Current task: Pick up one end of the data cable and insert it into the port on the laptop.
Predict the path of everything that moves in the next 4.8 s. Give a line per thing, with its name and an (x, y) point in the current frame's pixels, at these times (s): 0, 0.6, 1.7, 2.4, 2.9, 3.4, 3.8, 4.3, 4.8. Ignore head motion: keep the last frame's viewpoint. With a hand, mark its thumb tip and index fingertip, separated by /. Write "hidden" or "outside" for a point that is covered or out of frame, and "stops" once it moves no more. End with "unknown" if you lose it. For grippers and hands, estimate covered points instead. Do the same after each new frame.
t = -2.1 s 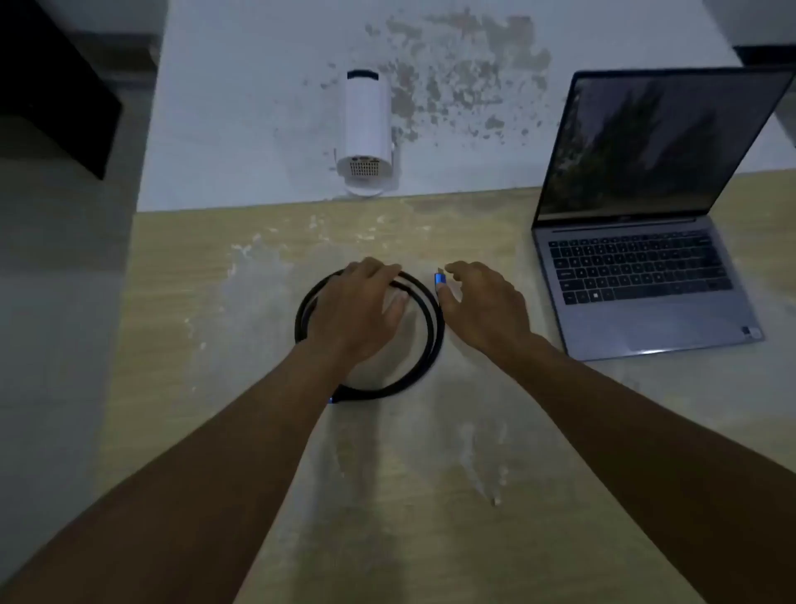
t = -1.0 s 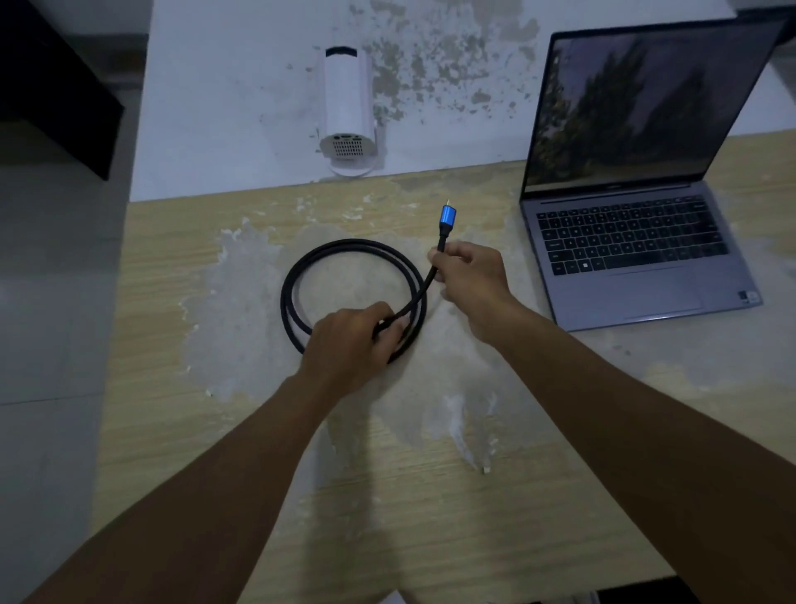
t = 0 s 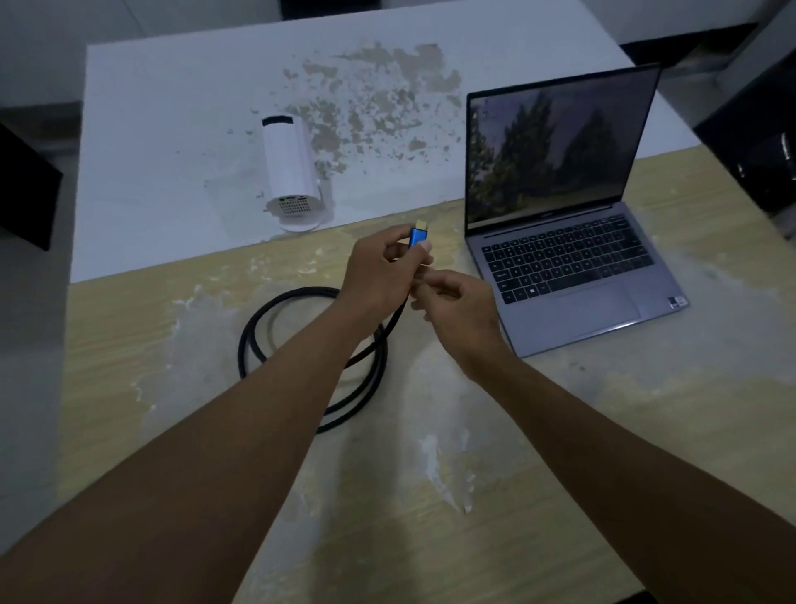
black data cable with blue plugs: (305, 291) (318, 281) (314, 264) (317, 256) (312, 248) stops
left hand: (424, 243)/(429, 234) (473, 272)/(465, 262) (451, 267)/(444, 258) (465, 272)/(462, 262) stops
right hand: (415, 284)/(407, 278) (481, 264)/(475, 270) (491, 268)/(487, 250) stops

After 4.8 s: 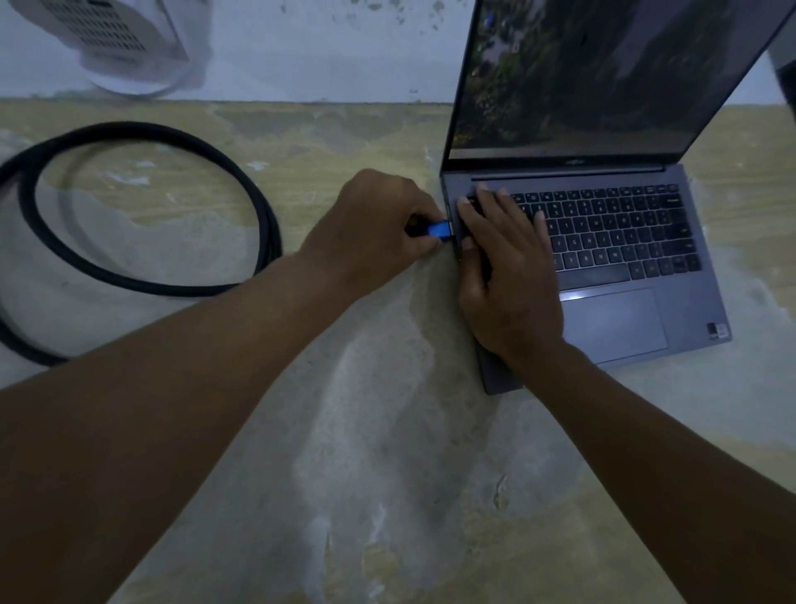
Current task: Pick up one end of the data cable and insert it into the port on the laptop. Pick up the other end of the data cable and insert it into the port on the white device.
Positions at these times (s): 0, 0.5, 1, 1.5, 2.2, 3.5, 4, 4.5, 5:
black data cable with blue plugs: (131, 131) (149, 123) (131, 124) (68, 120) (100, 284) outside outside outside (22, 304)
left hand: (439, 235)/(435, 214) (445, 229)/(433, 219) (442, 237)/(428, 216) (277, 288)/(271, 248) (35, 445)/(62, 415) outside outside outside/(28, 276) outside/(8, 8)
right hand: (473, 244)/(468, 201) (471, 244)/(467, 203) (469, 246)/(464, 202) (356, 259)/(340, 234) (134, 433)/(123, 396) (51, 308)/outside unknown

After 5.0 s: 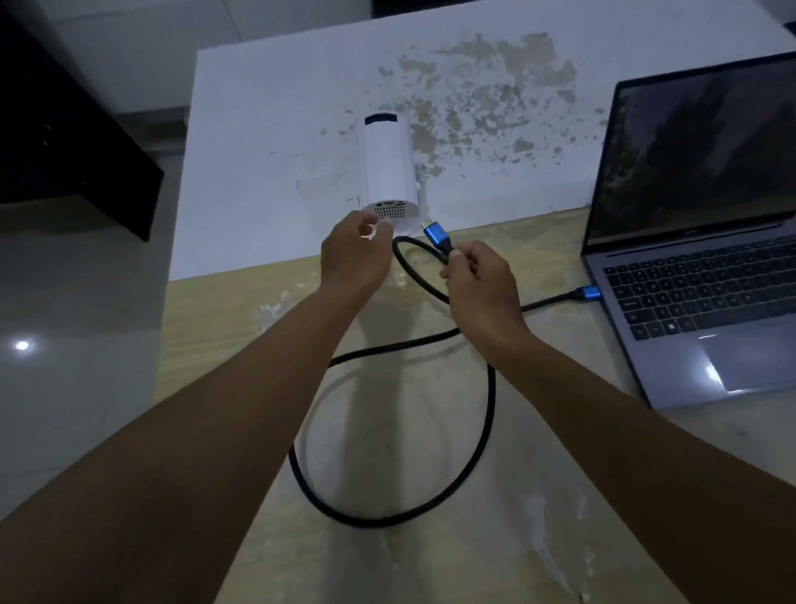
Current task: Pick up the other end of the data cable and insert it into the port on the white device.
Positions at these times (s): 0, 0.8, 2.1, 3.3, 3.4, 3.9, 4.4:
black data cable with blue plugs: (392, 347) (361, 340) (356, 319) stops
left hand: (384, 219)/(380, 219) (405, 159)/(366, 157) (409, 158)/(368, 172) (408, 157)/(383, 180) (408, 159)/(383, 180) (411, 164)/(389, 171) (407, 162)/(378, 166)
right hand: (458, 251)/(442, 257) (407, 232)/(398, 236) (400, 230)/(398, 231) (393, 212)/(399, 209) stops

